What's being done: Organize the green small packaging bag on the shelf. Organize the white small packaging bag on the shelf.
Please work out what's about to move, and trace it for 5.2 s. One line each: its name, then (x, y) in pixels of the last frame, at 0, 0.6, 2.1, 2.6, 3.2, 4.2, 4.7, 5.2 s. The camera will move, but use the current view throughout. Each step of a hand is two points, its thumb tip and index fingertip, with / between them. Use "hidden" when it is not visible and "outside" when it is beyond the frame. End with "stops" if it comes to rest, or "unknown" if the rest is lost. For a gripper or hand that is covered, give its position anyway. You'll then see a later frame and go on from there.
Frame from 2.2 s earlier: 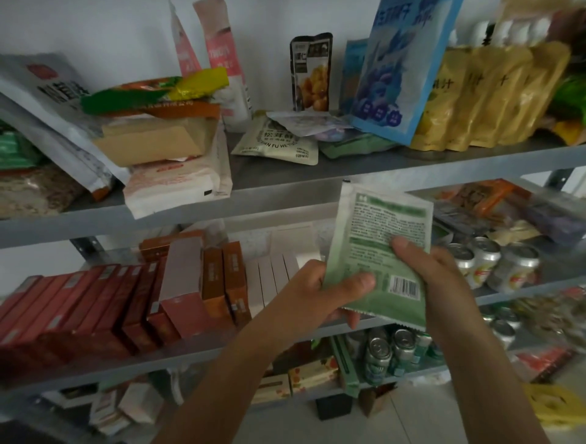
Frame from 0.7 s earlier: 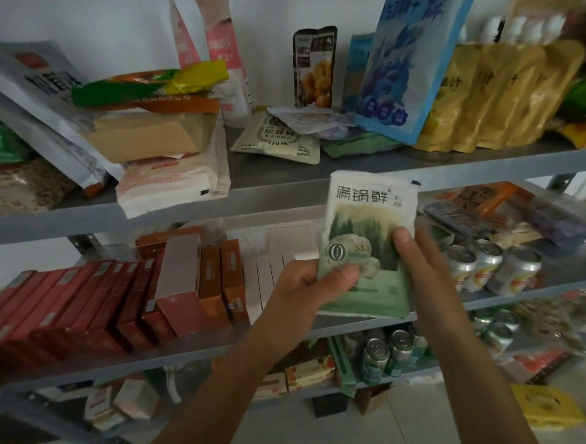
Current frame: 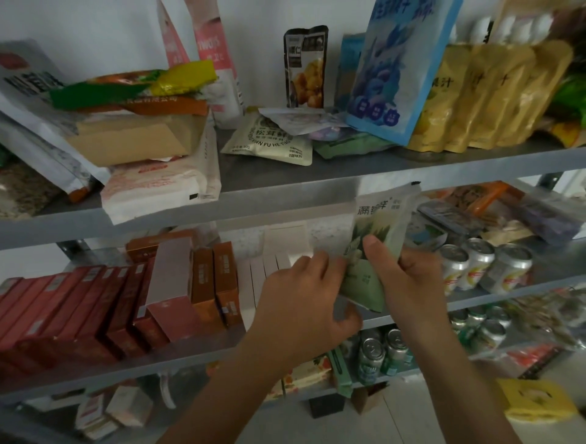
small green and white sachet: (377, 245) (348, 239) (256, 73) (227, 90) (252, 123) stops
white and lilac pouch: (304, 122) (304, 122) (304, 122) (304, 122) hidden (344, 65) (317, 205) (330, 263)
left hand: (355, 302)/(337, 277) (344, 247)/(354, 275) (188, 73)/(183, 65) (182, 74)/(176, 77) (181, 75)/(174, 76) (175, 71)/(144, 23) (321, 220)/(307, 214) (317, 262)/(321, 259)
right hand: (363, 232)/(372, 277) (363, 230)/(354, 255) (257, 38)/(263, 71) (217, 84)/(232, 106) (245, 137)/(258, 110) (392, 94)/(392, 70) (350, 228)/(337, 202) (379, 264)/(346, 271)

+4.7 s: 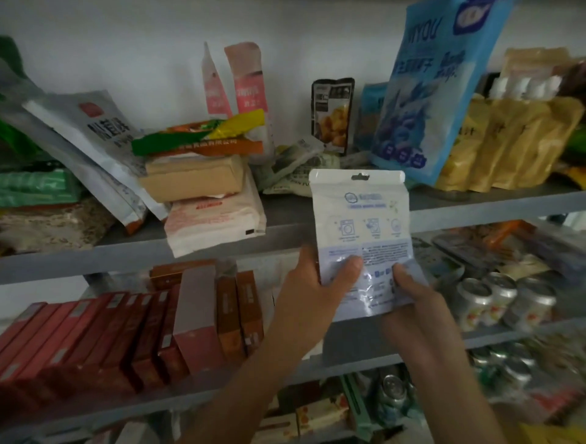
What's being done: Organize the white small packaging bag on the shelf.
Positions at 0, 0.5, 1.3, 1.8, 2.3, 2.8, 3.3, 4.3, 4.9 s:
white and lilac pouch: (364, 243) (379, 298) (386, 350) (383, 348) (384, 345) (412, 319) (381, 290) (423, 203) (290, 91)
left hand: (366, 256)/(348, 249) (359, 296)/(362, 294) (349, 340)/(346, 356) (363, 344)/(357, 353) (358, 325)/(358, 338) (386, 361)/(393, 311) (360, 297)/(357, 288) (410, 298)/(369, 205) (242, 30)/outside
right hand: (390, 263)/(374, 237) (432, 302)/(391, 307) (409, 343)/(410, 347) (381, 336)/(378, 346) (377, 326)/(357, 337) (407, 305)/(396, 302) (407, 296)/(392, 331) (401, 229)/(405, 245) (283, 91)/(288, 118)

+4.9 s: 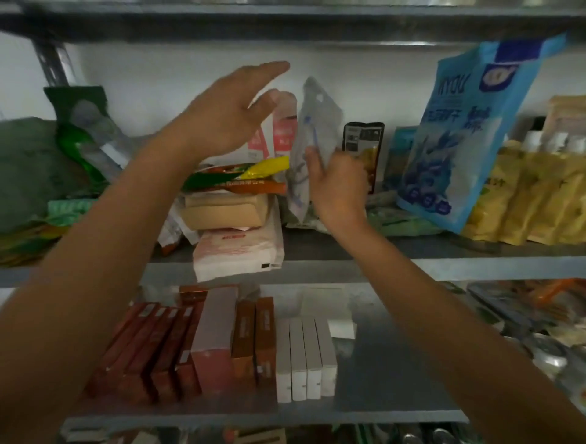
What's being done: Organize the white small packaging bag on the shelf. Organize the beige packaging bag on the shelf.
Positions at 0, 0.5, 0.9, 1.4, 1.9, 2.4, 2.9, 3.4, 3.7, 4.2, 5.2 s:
small green and white sachet: (314, 202) (314, 202) (307, 189) (293, 191) (289, 193) (293, 194) (329, 216) stops
white and lilac pouch: (311, 146) (293, 177) (287, 175) (286, 196) (283, 199) (287, 199) (286, 196) stops
beige mushroom seasoning pouch: (309, 223) (309, 223) (309, 223) (309, 223) (327, 217) (347, 194) (398, 185) (402, 289) (394, 322) (375, 372) (372, 372)
left hand: (276, 93)/(285, 64) (301, 112)/(301, 151) (298, 128)/(308, 136) (294, 159)/(296, 170) (284, 141)/(290, 153) (283, 152)/(294, 164) (347, 159)/(353, 109) (391, 322)/(384, 313) (382, 356)/(381, 347) (371, 399)/(368, 388) (352, 399)/(343, 395)
right hand: (310, 141)/(314, 162) (347, 163)/(346, 168) (337, 147)/(324, 161) (348, 167)/(351, 168) (334, 184)/(336, 180) (361, 178)/(363, 156) (417, 170)/(422, 144) (415, 266)/(405, 239) (397, 306)/(378, 303) (386, 412)/(358, 382) (376, 362)/(357, 409)

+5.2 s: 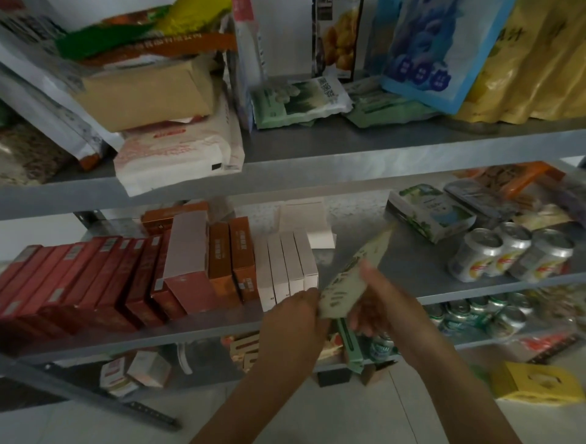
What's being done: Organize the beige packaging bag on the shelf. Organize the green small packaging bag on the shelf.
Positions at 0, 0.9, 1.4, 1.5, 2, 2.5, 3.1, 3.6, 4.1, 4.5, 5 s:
beige mushroom seasoning pouch: (354, 275) (362, 271) (405, 241) (400, 232) (385, 165) (324, 45) (299, 95) stops
green and white spouted pouch: (386, 107) (386, 107) (386, 107) (386, 107) (386, 107) (386, 107) (386, 107) (362, 94) (378, 58) (412, 49) (350, 189)
large blue blueberry bag: (444, 32) (444, 32) (444, 32) (444, 32) (444, 32) (444, 32) (444, 32) (444, 32) outside outside (436, 44)
left hand: (334, 301)/(325, 298) (316, 264)/(327, 262) (366, 304)/(352, 251) (355, 281)/(352, 251) (358, 223)/(378, 220) (285, 183)/(293, 142) (289, 178)/(295, 146) (286, 183)/(292, 142) (289, 190)/(292, 145) (292, 207)/(292, 147) (370, 199)/(359, 185)
right hand: (359, 264)/(339, 309) (362, 288)/(360, 263) (371, 249)/(384, 235) (365, 242)/(370, 270) (394, 216)/(385, 199) (344, 52)/(344, 47) (349, 125)/(372, 86) (379, 99)/(375, 85) (422, 24)/(429, 39) (477, 32)/(462, 62) (424, 216)/(405, 210)

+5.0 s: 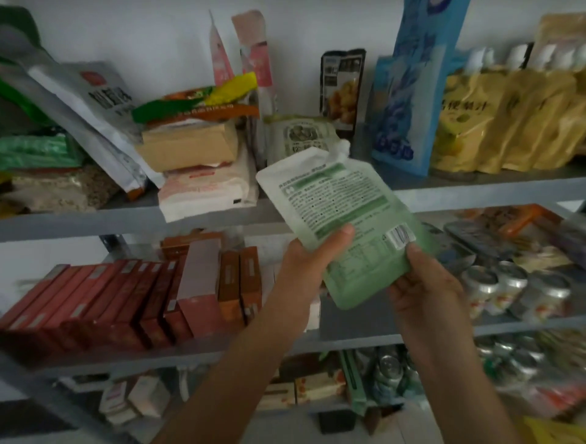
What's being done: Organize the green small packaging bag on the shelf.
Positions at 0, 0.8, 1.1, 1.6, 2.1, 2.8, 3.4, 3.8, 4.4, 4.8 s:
green and white spouted pouch: (346, 222) (422, 333) (420, 337) (391, 355) (370, 355) (351, 315) (361, 335) (353, 314) (353, 312) (365, 305)
left hand: (359, 230)/(352, 219) (394, 317)/(411, 350) (359, 299)/(361, 327) (379, 343)/(391, 329) (365, 310)/(364, 339) (339, 290)/(354, 305) (343, 312)/(336, 345) (360, 341)/(357, 307) (333, 346)/(339, 321) (324, 337)/(323, 318)

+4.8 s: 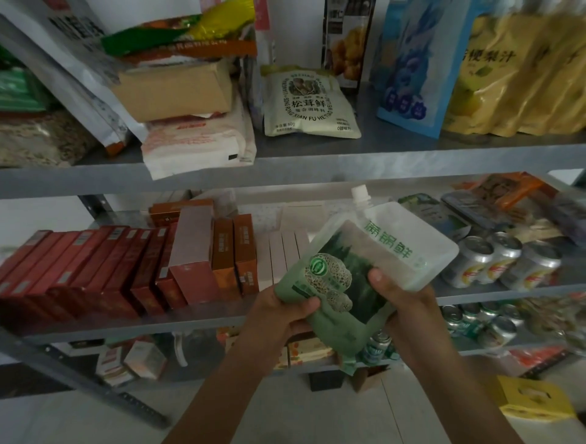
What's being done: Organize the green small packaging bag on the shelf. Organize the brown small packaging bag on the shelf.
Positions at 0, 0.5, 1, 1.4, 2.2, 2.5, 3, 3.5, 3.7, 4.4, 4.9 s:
green and white spouted pouch: (366, 273) (394, 285) (452, 192) (356, 100) (305, 55) (291, 82) (307, 84) stops
brown chestnut snack pouch: (346, 46) (346, 46) (346, 46) (346, 46) (346, 46) (346, 46) (347, 37) (355, 41) (354, 23) outside (396, 153)
left hand: (323, 304)/(322, 286) (354, 296)/(343, 255) (382, 189)/(334, 129) (363, 114)/(364, 83) (251, 9)/outside (238, 39)/(229, 42) (236, 41)/(235, 18) (240, 39)/(233, 21) (239, 42)/(231, 21) (275, 82)/outside (390, 148)/(402, 80)
right hand: (371, 274)/(371, 249) (384, 286)/(400, 258) (396, 237)/(429, 221) (328, 226)/(417, 117) (347, 83)/(329, 41) (283, 91)/(294, 112) (326, 50)/(333, 20) (351, 53)/(347, 51) (353, 41)/(347, 26) (392, 14)/outside (427, 120)/(375, 132)

